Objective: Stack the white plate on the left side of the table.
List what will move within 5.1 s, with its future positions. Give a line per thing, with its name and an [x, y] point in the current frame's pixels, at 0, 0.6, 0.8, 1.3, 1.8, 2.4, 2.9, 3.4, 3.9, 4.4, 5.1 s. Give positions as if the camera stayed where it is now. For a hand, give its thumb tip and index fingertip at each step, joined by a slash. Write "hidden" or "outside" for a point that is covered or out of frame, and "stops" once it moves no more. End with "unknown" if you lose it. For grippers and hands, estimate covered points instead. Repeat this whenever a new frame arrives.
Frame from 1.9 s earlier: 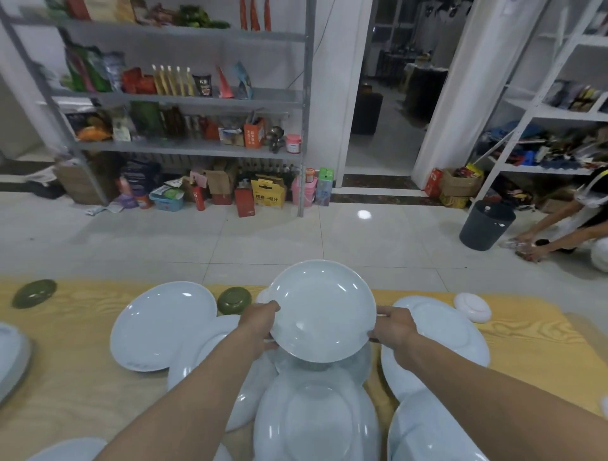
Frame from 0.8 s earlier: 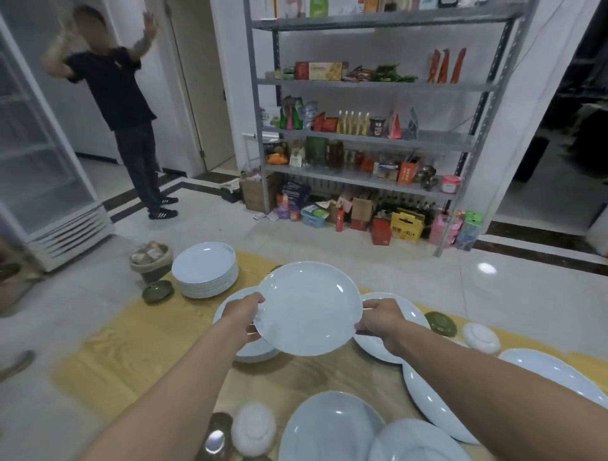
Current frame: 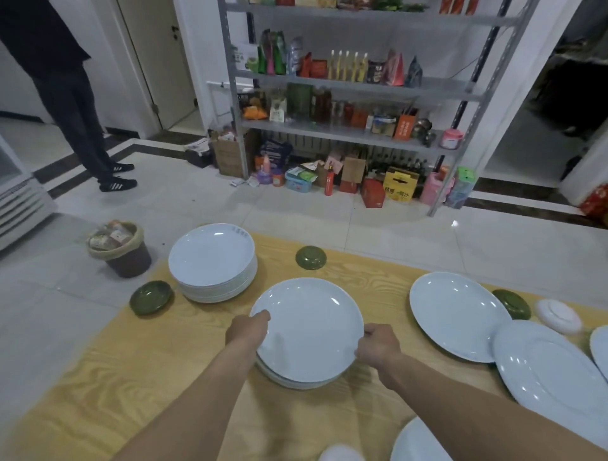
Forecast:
white plate with blue lettering: hidden hidden hidden outside outside outside outside outside outside outside [381, 312]
left hand: [268, 314]/[261, 323] [280, 310]/[260, 315] [349, 296]/[327, 276] outside outside outside outside outside outside outside [328, 266]/[324, 277]
right hand: [356, 348]/[348, 339] [354, 345]/[368, 324] [420, 349]/[435, 306] outside outside outside outside outside outside outside [426, 290]/[430, 292]

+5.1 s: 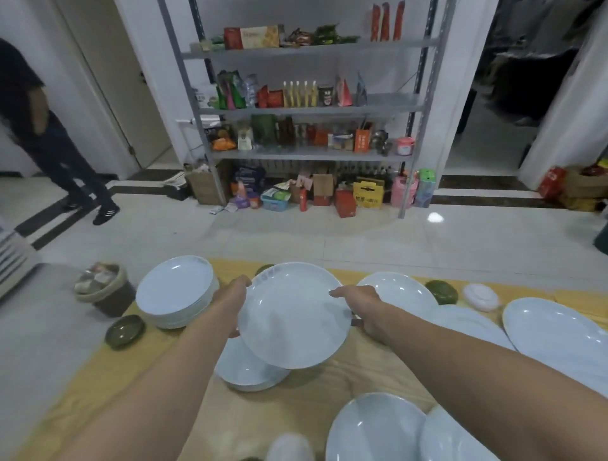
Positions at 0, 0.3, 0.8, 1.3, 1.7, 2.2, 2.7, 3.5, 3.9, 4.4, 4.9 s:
white plate with blue lettering: [295, 315] [255, 330] [256, 338] [250, 334] stops
left hand: [250, 283]/[252, 293] [212, 301]/[216, 310] [218, 315]/[220, 325] [272, 298]/[259, 283] [479, 305]/[469, 264] outside outside outside outside outside [527, 286]/[541, 275]
right hand: [332, 291]/[340, 292] [280, 308]/[291, 310] [276, 317]/[290, 320] [315, 324]/[321, 288] [544, 363]/[557, 312] outside outside outside outside outside outside

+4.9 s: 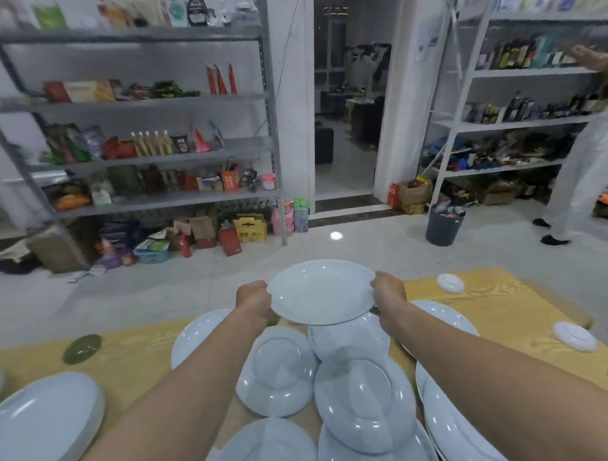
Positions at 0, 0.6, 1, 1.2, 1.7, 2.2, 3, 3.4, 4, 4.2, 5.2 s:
white plate: [322, 292] [127, 357] [28, 414] [18, 436] stops
white plate with blue lettering: [461, 418] [461, 418] [461, 418] [461, 418] [461, 418] [461, 418] [461, 418] [463, 420] [470, 418] [476, 411] [306, 381]
left hand: [269, 302]/[271, 291] [62, 367]/[61, 360] outside outside [3, 418]/[1, 396] [236, 375]/[243, 336] [437, 373]/[422, 369] [444, 395]/[423, 407] [438, 386]/[423, 400] [440, 378]/[432, 392] [245, 389]/[252, 383]
right hand: [375, 286]/[367, 279] [178, 319]/[194, 319] [69, 383]/[100, 378] [58, 404]/[94, 394] [58, 414]/[99, 377] [264, 404]/[294, 352] [502, 406]/[530, 389] [520, 414]/[542, 413] [521, 421]/[534, 425] [522, 408]/[541, 414] [365, 367]/[351, 349]

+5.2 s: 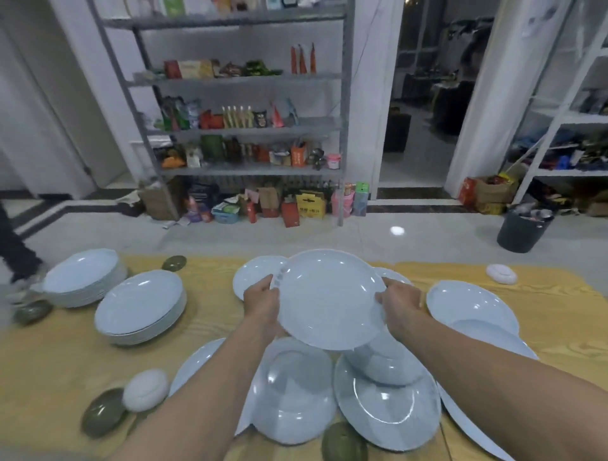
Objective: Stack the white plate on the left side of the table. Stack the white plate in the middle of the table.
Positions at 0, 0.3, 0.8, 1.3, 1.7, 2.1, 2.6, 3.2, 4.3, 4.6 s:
white plate with blue lettering: [330, 298] [221, 301] [147, 296] [156, 306] [162, 314] [152, 303] stops
white plate: [489, 342] [489, 342] [489, 342] [489, 342] [489, 342] [489, 342] [489, 342] [489, 342] [485, 346] [421, 317]
left hand: [283, 289]/[288, 286] [156, 299]/[155, 290] [52, 278]/[83, 286] [68, 268]/[109, 284] [110, 285]/[109, 288] [177, 264]/[185, 250] [361, 324]/[366, 301] [482, 329]/[487, 294] [443, 307]/[426, 312] [376, 286]/[368, 300]
right hand: [381, 300]/[372, 285] [253, 291]/[254, 278] [154, 275]/[162, 269] [153, 284]/[167, 281] [158, 288]/[181, 281] [201, 282]/[226, 260] [396, 368]/[436, 343] [519, 365]/[552, 339] [533, 340]/[541, 344] [469, 302]/[474, 300]

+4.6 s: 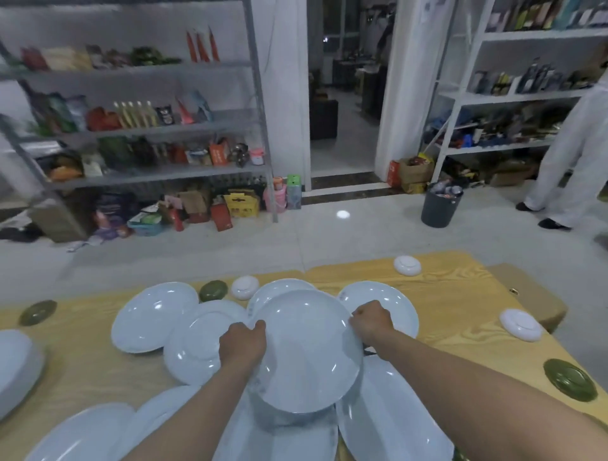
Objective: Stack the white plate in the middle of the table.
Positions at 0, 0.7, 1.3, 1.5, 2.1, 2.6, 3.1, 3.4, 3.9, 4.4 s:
white plate: [304, 351] [2, 403] outside outside outside stops
white plate with blue lettering: [382, 306] [382, 306] [382, 306] [382, 306] [382, 306] [382, 306] [382, 306] [382, 306] [371, 319] [371, 321]
left hand: [256, 320]/[251, 336] outside outside outside outside [47, 355]/[74, 290] [300, 353]/[305, 292] [350, 313]/[344, 285] [349, 301]/[339, 308] [344, 305]/[335, 317]
right hand: [358, 320]/[359, 320] [72, 350]/[65, 354] outside outside/[16, 350] outside/[9, 322] [53, 369]/[131, 310] [321, 384]/[370, 334] [391, 338]/[428, 315] [414, 317]/[428, 314] [419, 326]/[409, 320]

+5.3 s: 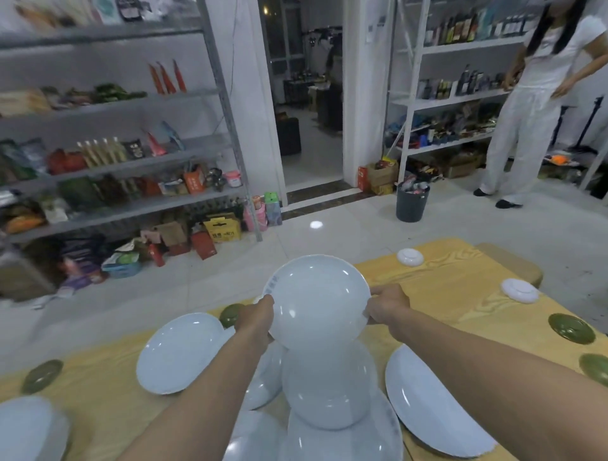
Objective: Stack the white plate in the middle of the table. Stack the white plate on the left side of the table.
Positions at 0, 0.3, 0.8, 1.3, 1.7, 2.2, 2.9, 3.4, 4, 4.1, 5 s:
white plate with blue lettering: [315, 301] [248, 336] [85, 396] outside outside [6, 447] [6, 447] hidden hidden hidden hidden
white plate with blue lettering: [435, 404] [435, 404] [435, 404] [435, 404] [435, 404] [435, 404] [435, 404] [435, 404] [434, 400] [433, 402] [371, 369]
left hand: [270, 300]/[272, 305] [195, 338]/[192, 349] outside outside outside outside [283, 390]/[282, 337] [422, 360]/[413, 313] [408, 355]/[390, 363] [406, 360]/[386, 369] [333, 349]/[322, 364]
right hand: [372, 313]/[364, 303] [310, 342]/[299, 331] [133, 397]/[143, 379] [37, 449]/[42, 436] outside/[17, 459] [13, 458]/[56, 410] [323, 428]/[362, 356] [458, 383]/[483, 335] [483, 370]/[492, 369] [484, 373]/[492, 375] [415, 329]/[416, 328]

